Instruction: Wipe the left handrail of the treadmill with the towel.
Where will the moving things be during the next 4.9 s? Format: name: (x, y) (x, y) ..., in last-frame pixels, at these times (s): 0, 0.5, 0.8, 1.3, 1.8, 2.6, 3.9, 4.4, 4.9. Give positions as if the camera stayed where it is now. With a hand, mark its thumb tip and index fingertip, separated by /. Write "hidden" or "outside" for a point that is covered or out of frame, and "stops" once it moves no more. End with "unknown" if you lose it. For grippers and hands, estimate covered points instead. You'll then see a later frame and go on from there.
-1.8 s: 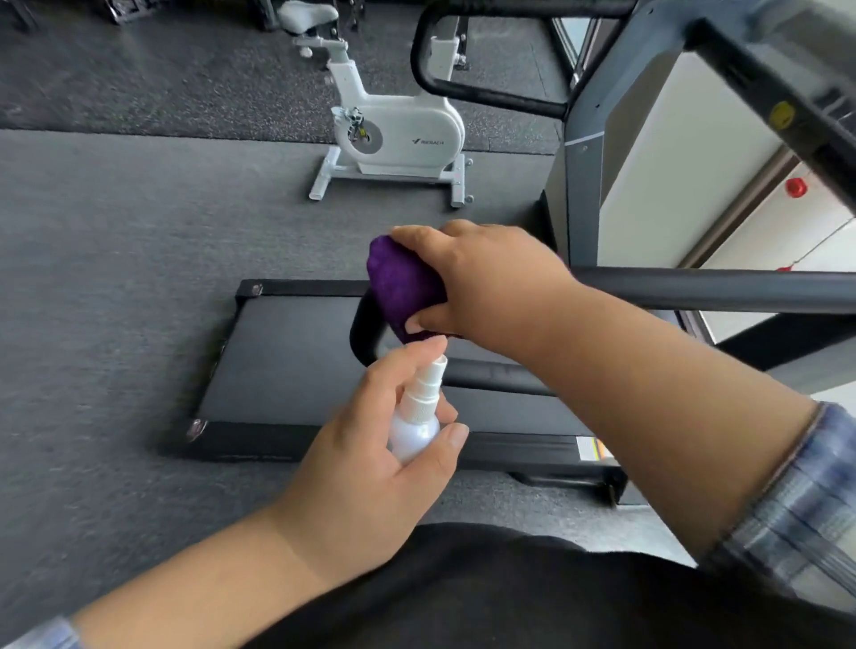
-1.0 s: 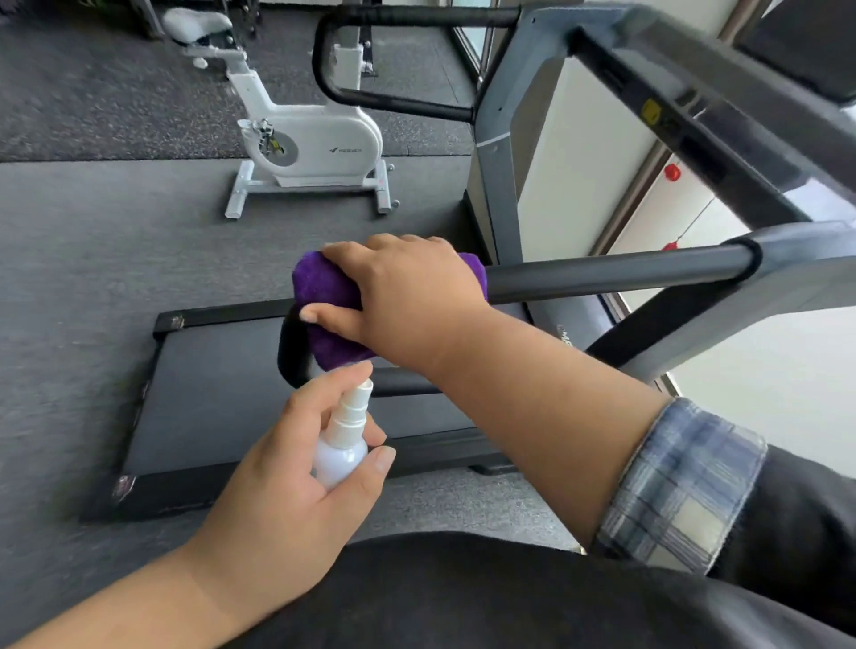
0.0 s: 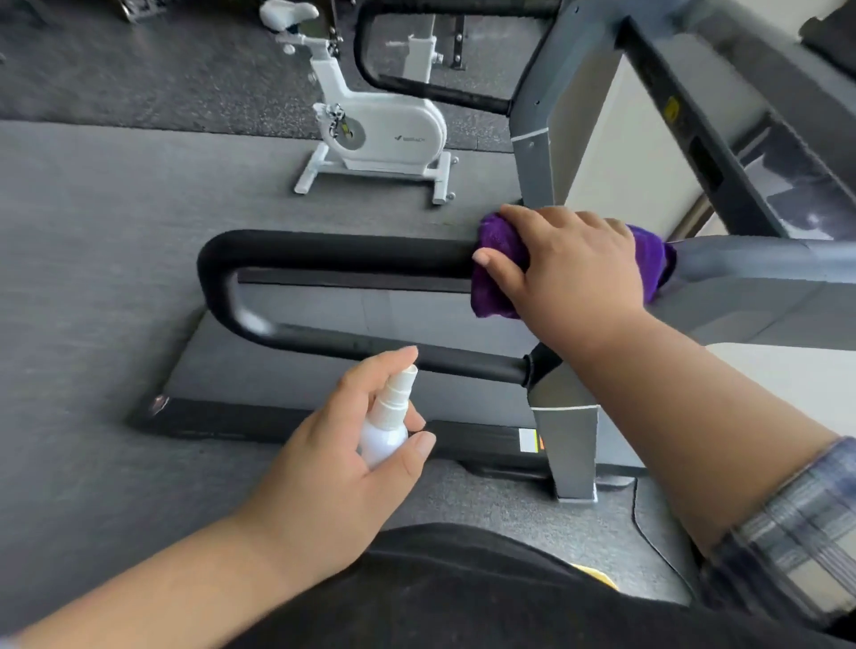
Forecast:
purple towel: (515, 265) (337, 242) (305, 237) (267, 262) (274, 252) (171, 391) (429, 358) (412, 354) (330, 348)
small white spray bottle: (385, 427) (168, 420) (88, 401) (6, 402) outside outside (380, 389) (326, 407) (343, 417)
left hand: (424, 446)/(418, 363) (220, 430)/(191, 347) (135, 408)/(106, 331) (58, 411)/(27, 330) (16, 405)/outside (58, 407)/(1, 331) (408, 389)/(400, 367) (353, 411)/(343, 375) (369, 419)/(356, 382)
right hand: (477, 246)/(503, 217) (242, 247)/(285, 205) (180, 261)/(220, 236) (203, 316)/(203, 289) (189, 309)/(218, 266) (136, 388)/(154, 364) (412, 367)/(434, 323) (395, 380)/(404, 310) (326, 364)/(322, 302)

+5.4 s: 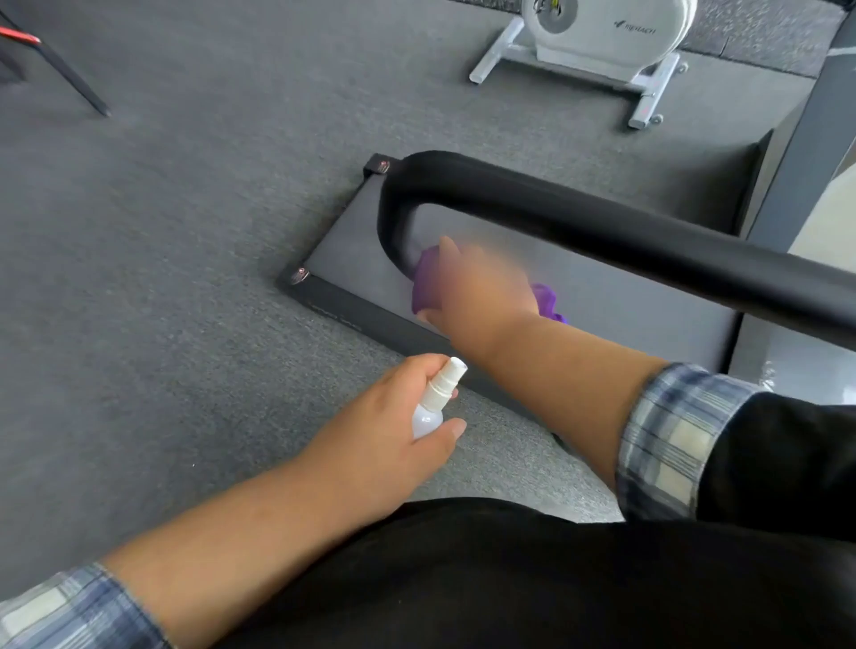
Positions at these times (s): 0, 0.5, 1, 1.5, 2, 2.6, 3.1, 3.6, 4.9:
purple towel: (439, 284) (470, 294) (410, 225) (429, 270) (537, 294) (556, 333) (531, 307) (593, 345) (621, 372)
small white spray bottle: (431, 409) (416, 402) (382, 396) (445, 398) (413, 411) (423, 375) (423, 343) (545, 416) (627, 445)
left hand: (461, 427)/(456, 371) (444, 417)/(439, 355) (412, 411)/(405, 348) (474, 416)/(467, 357) (444, 428)/(437, 362) (449, 395)/(456, 341) (445, 368)/(464, 322) (563, 446)/(596, 402) (658, 477)/(681, 419)
right hand: (419, 310)/(452, 237) (461, 299)/(475, 253) (370, 215)/(408, 182) (438, 292)/(434, 210) (409, 298)/(438, 228) (506, 359)/(550, 286) (417, 292)/(437, 235) (554, 362)/(590, 310) (606, 407)/(636, 317)

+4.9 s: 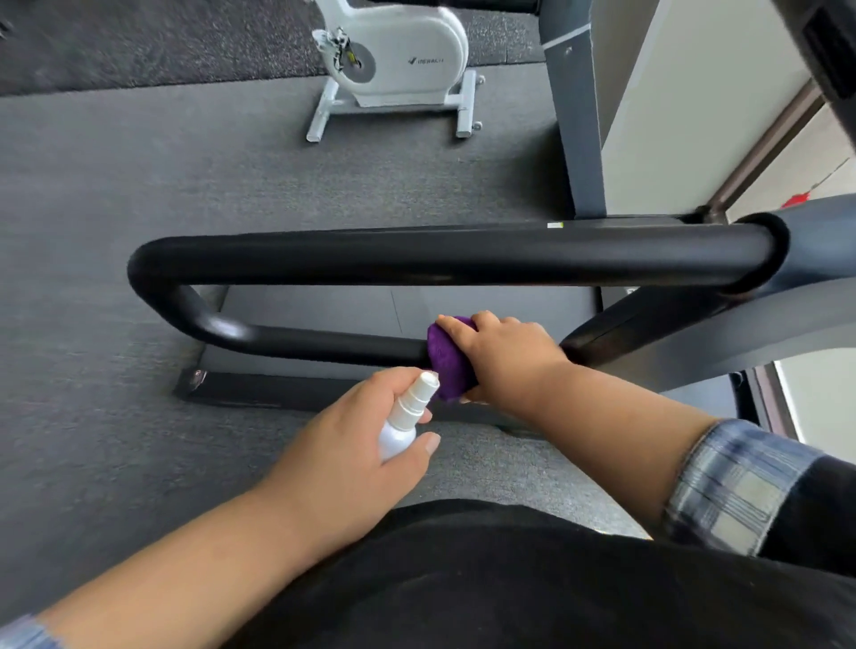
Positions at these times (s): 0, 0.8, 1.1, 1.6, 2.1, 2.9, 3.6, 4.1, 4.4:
purple towel: (452, 356) (267, 330) (252, 328) (227, 323) (271, 335) (253, 330) (479, 352) (357, 345) (223, 328)
small white spray bottle: (401, 427) (121, 415) (79, 431) (54, 451) (69, 449) (124, 438) (347, 453) (252, 439) (169, 448)
left hand: (436, 443)/(436, 386) (160, 431)/(159, 372) (112, 454)/(120, 397) (86, 474)/(90, 419) (96, 473)/(107, 421) (155, 464)/(160, 412) (377, 478)/(392, 423) (284, 458)/(288, 398) (195, 466)/(204, 400)
right hand: (453, 391)/(445, 305) (262, 367)/(263, 288) (215, 354)/(254, 289) (181, 335)/(232, 289) (240, 352)/(274, 302) (218, 354)/(245, 295) (454, 396)/(475, 314) (346, 380)/(337, 306) (180, 354)/(224, 294)

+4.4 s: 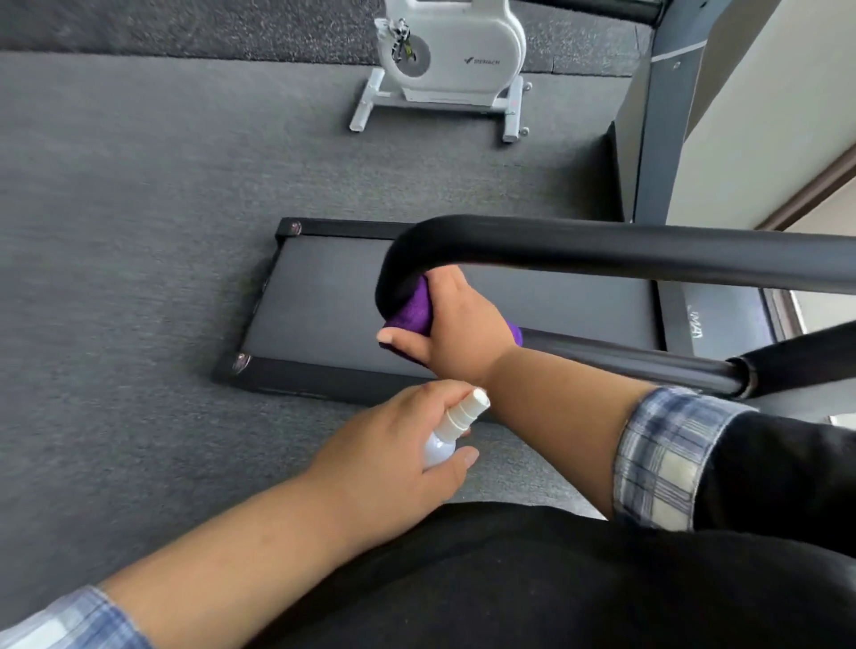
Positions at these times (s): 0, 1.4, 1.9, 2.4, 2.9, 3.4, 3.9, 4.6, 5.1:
purple towel: (417, 314) (658, 353) (538, 336) (416, 311) (440, 320) (628, 351) (663, 374) (656, 453) (694, 472)
small white spray bottle: (444, 438) (693, 437) (562, 432) (377, 424) (446, 434) (600, 417) (597, 400) (501, 332) (532, 329)
left hand: (477, 459)/(478, 389) (723, 467)/(750, 392) (584, 455)/(607, 379) (408, 449)/(423, 373) (472, 466)/(502, 395) (614, 445)/(664, 384) (614, 398)/(634, 336) (500, 359)/(505, 313) (524, 354)/(535, 311)
right hand: (381, 337)/(412, 279) (639, 395)/(645, 325) (520, 359)/(519, 292) (370, 327)/(417, 286) (419, 354)/(431, 277) (606, 387)/(616, 312) (631, 404)/(648, 343) (636, 480)/(632, 400) (682, 493)/(670, 412)

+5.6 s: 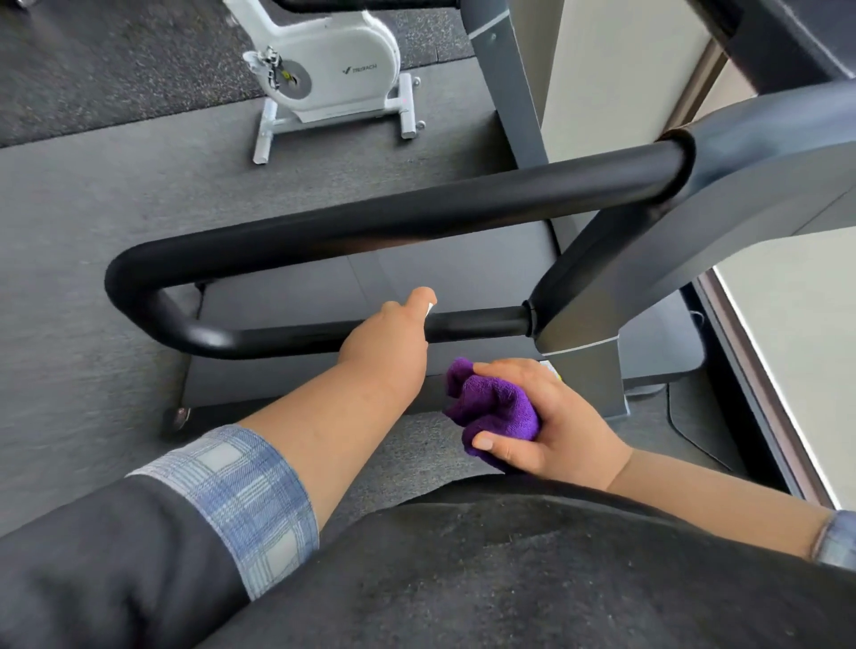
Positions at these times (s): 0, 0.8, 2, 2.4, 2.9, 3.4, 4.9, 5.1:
purple towel: (492, 408) (510, 363) (445, 323) (366, 330) (246, 333) (306, 336) (238, 335) (282, 331)
small white spray bottle: (427, 314) (426, 334) (373, 417) (319, 433) (210, 438) (152, 440) (217, 434) (249, 432)
left hand: (409, 339)/(422, 296) (439, 348)/(433, 298) (393, 423)/(381, 368) (343, 439)/(327, 384) (238, 446)/(226, 392) (181, 449)/(170, 396) (245, 449)/(242, 394) (274, 448)/(269, 388)
right hand: (477, 431)/(475, 362) (492, 392)/(495, 321) (452, 362)/(440, 287) (364, 368)/(358, 299) (232, 375)/(244, 311) (289, 364)/(305, 301) (237, 370)/(226, 297) (286, 366)/(269, 300)

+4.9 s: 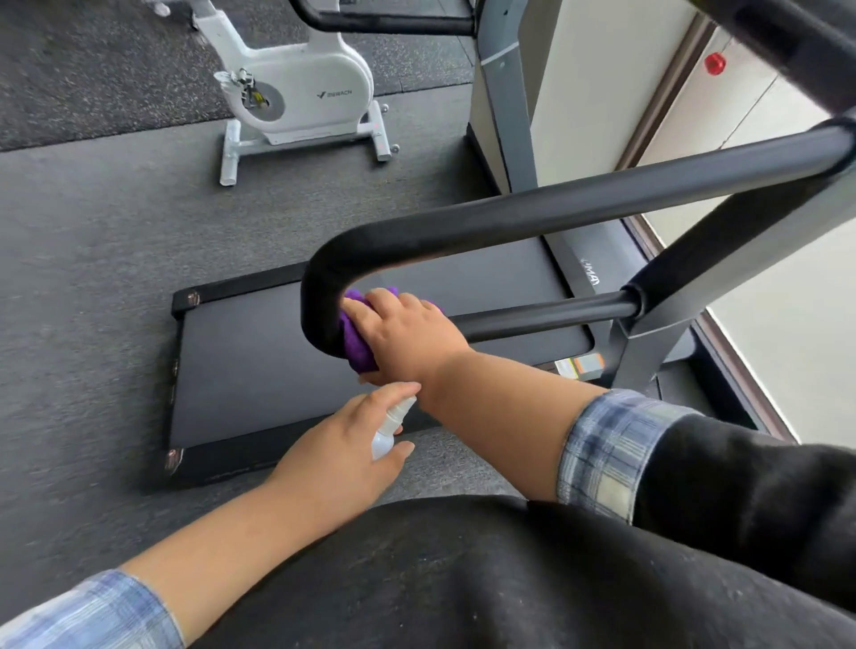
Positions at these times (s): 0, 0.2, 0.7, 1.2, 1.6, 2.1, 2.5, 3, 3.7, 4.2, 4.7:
purple towel: (364, 335) (407, 328) (569, 302) (561, 301) (391, 320) (384, 329) (470, 317) (565, 307) (571, 307) (495, 315) (372, 331)
small white spray bottle: (387, 434) (422, 427) (542, 403) (481, 419) (393, 448) (378, 439) (440, 419) (522, 397) (547, 397) (490, 412) (406, 441)
left hand: (409, 448)/(416, 386) (441, 443)/(445, 378) (558, 413)/(563, 353) (496, 429)/(499, 368) (413, 456)/(415, 392) (400, 452)/(409, 390) (459, 435)/(469, 373) (534, 413)/(555, 351) (559, 408)/(571, 346) (505, 423)/(510, 360) (425, 454)/(430, 388)
right hand: (364, 372)/(351, 296) (411, 364)/(393, 297) (581, 339)/(562, 280) (511, 346)/(499, 286) (353, 336)/(354, 284) (340, 369)/(343, 297) (447, 354)/(442, 299) (569, 358)/(544, 272) (571, 356)/(550, 269) (494, 361)/(480, 284) (359, 378)/(346, 299)

